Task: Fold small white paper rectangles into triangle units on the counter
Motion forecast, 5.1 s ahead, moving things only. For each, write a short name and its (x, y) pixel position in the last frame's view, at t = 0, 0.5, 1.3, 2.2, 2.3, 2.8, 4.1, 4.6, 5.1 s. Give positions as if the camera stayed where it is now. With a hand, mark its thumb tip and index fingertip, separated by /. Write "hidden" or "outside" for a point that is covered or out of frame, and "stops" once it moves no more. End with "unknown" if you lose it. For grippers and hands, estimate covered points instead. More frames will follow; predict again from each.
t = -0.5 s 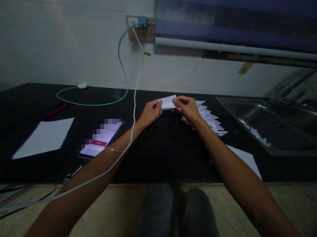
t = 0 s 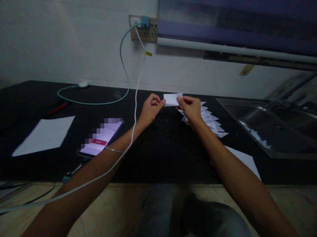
small folded white paper: (172, 99) (174, 99) (171, 100) (169, 100) (169, 100) (167, 101) (166, 104) stops
left hand: (166, 101)/(161, 103) (169, 104)/(165, 105) (169, 102)/(166, 111) (172, 103)/(165, 113) (172, 104)/(165, 114) (172, 105)/(167, 114) (166, 101)/(163, 108) (167, 102)/(164, 110) (169, 100)/(163, 113)
right hand: (175, 97)/(175, 101) (178, 95)/(177, 101) (176, 96)/(174, 102) (174, 96)/(173, 104) (174, 96)/(173, 105) (172, 97)/(171, 105) (170, 100)/(169, 100) (160, 114)/(161, 101) (160, 114)/(162, 100)

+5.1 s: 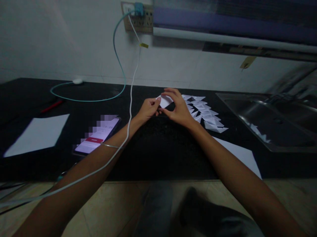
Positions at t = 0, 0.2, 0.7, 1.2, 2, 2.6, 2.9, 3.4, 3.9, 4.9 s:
small folded white paper: (165, 101) (167, 96) (166, 103) (162, 108) (164, 103) (159, 100) (161, 101) (164, 107) (165, 103) (165, 106)
left hand: (167, 95)/(161, 108) (165, 95)/(161, 108) (164, 104)/(168, 100) (163, 104)/(163, 106) (162, 102)/(159, 104) (159, 99)/(160, 96) (158, 101)/(159, 95) (165, 105)/(168, 104) (165, 99)/(170, 101) (163, 99)/(164, 103)
right hand: (158, 110)/(159, 95) (160, 104)/(164, 90) (160, 106)/(163, 104) (160, 112)/(163, 110) (160, 112)/(164, 107) (162, 104)/(163, 106) (166, 97)/(166, 99) (167, 98)/(167, 97) (172, 99)/(170, 96) (167, 100)/(167, 99)

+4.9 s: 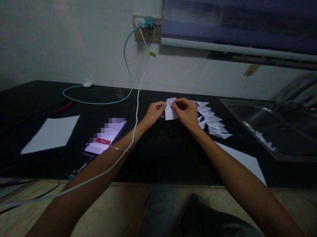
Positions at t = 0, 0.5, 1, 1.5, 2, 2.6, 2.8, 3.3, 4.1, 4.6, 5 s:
small folded white paper: (170, 111) (172, 109) (168, 109) (168, 110) (167, 110) (168, 108) (169, 108) (171, 108) (169, 109) (169, 105) (170, 103)
left hand: (169, 104)/(169, 107) (169, 106)/(169, 109) (167, 106)/(167, 110) (166, 102)/(166, 108) (166, 103)/(165, 110) (163, 102)/(164, 110) (164, 102)/(163, 111) (168, 105)/(165, 114) (167, 103)/(165, 105) stops
right hand: (172, 105)/(172, 105) (175, 104)/(174, 104) (170, 111)/(165, 113) (170, 114)/(164, 115) (169, 115)/(163, 117) (167, 109)/(168, 105) (166, 110)/(168, 103) (168, 107)/(170, 109) (168, 107)/(170, 111) (168, 106)/(167, 108) (170, 102)/(171, 108)

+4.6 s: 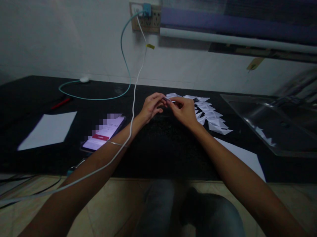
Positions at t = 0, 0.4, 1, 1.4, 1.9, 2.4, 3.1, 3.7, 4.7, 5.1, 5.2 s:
small folded white paper: (168, 101) (170, 99) (173, 95) (175, 95) (175, 96) (175, 97) (176, 97) (173, 100) (172, 97) stops
left hand: (165, 96)/(167, 99) (167, 97)/(166, 99) (169, 103)/(171, 102) (171, 104)/(169, 103) (172, 104)/(169, 104) (173, 105)/(170, 104) (175, 101)/(168, 113) (171, 99)/(167, 110) (172, 99)/(166, 110) (164, 91)/(163, 107) (164, 91)/(163, 106)
right hand: (167, 101)/(166, 104) (170, 97)/(170, 104) (172, 98)/(172, 99) (173, 96)/(173, 98) (172, 98)/(174, 98) (172, 98)/(174, 98) (173, 96)/(175, 97) (173, 96)/(175, 99) (168, 100)/(172, 97) (168, 101)/(170, 99) (168, 101)/(170, 99)

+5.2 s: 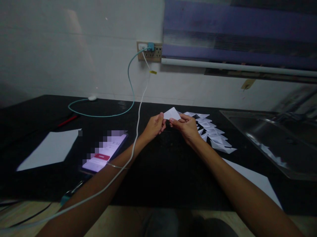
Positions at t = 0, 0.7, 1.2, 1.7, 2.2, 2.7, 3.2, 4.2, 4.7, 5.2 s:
small folded white paper: (172, 115) (166, 119) (165, 118) (166, 119) (167, 121) (167, 125) (167, 129) (168, 124) (166, 122) (165, 120)
left hand: (166, 111)/(164, 124) (165, 113)/(163, 119) (166, 114)/(165, 121) (166, 116)/(165, 122) (168, 119)/(165, 124) (170, 120)/(163, 125) (171, 120)/(168, 130) (174, 126)/(167, 136) (173, 122)/(170, 133) (171, 120)/(166, 131)
right hand: (169, 120)/(171, 117) (163, 125)/(164, 120) (166, 123)/(167, 121) (166, 124)/(165, 121) (166, 126)/(166, 122) (168, 125)/(169, 119) (169, 126)/(171, 118) (171, 123)/(168, 118) (173, 122)/(167, 116) (171, 122)/(166, 118)

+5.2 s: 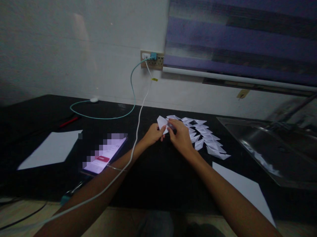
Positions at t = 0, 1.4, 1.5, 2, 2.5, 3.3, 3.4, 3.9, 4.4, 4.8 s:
small folded white paper: (163, 125) (163, 123) (162, 123) (163, 125) (163, 123) (169, 126) (168, 125) (165, 123) (165, 122) (165, 119)
left hand: (170, 125)/(165, 136) (167, 125)/(166, 134) (166, 125)/(166, 134) (171, 126)/(165, 136) (168, 121)/(165, 131) (168, 124)/(167, 132) (168, 123)/(167, 133) (164, 116)/(162, 125) (160, 114)/(160, 122) (159, 113)/(159, 119)
right hand: (170, 127)/(165, 123) (165, 136)/(164, 121) (164, 136)/(164, 122) (169, 128)/(166, 127) (169, 131)/(163, 128) (166, 125)/(168, 130) (167, 125)/(169, 131) (168, 128)/(168, 128) (169, 126)/(170, 127) (172, 121)/(172, 128)

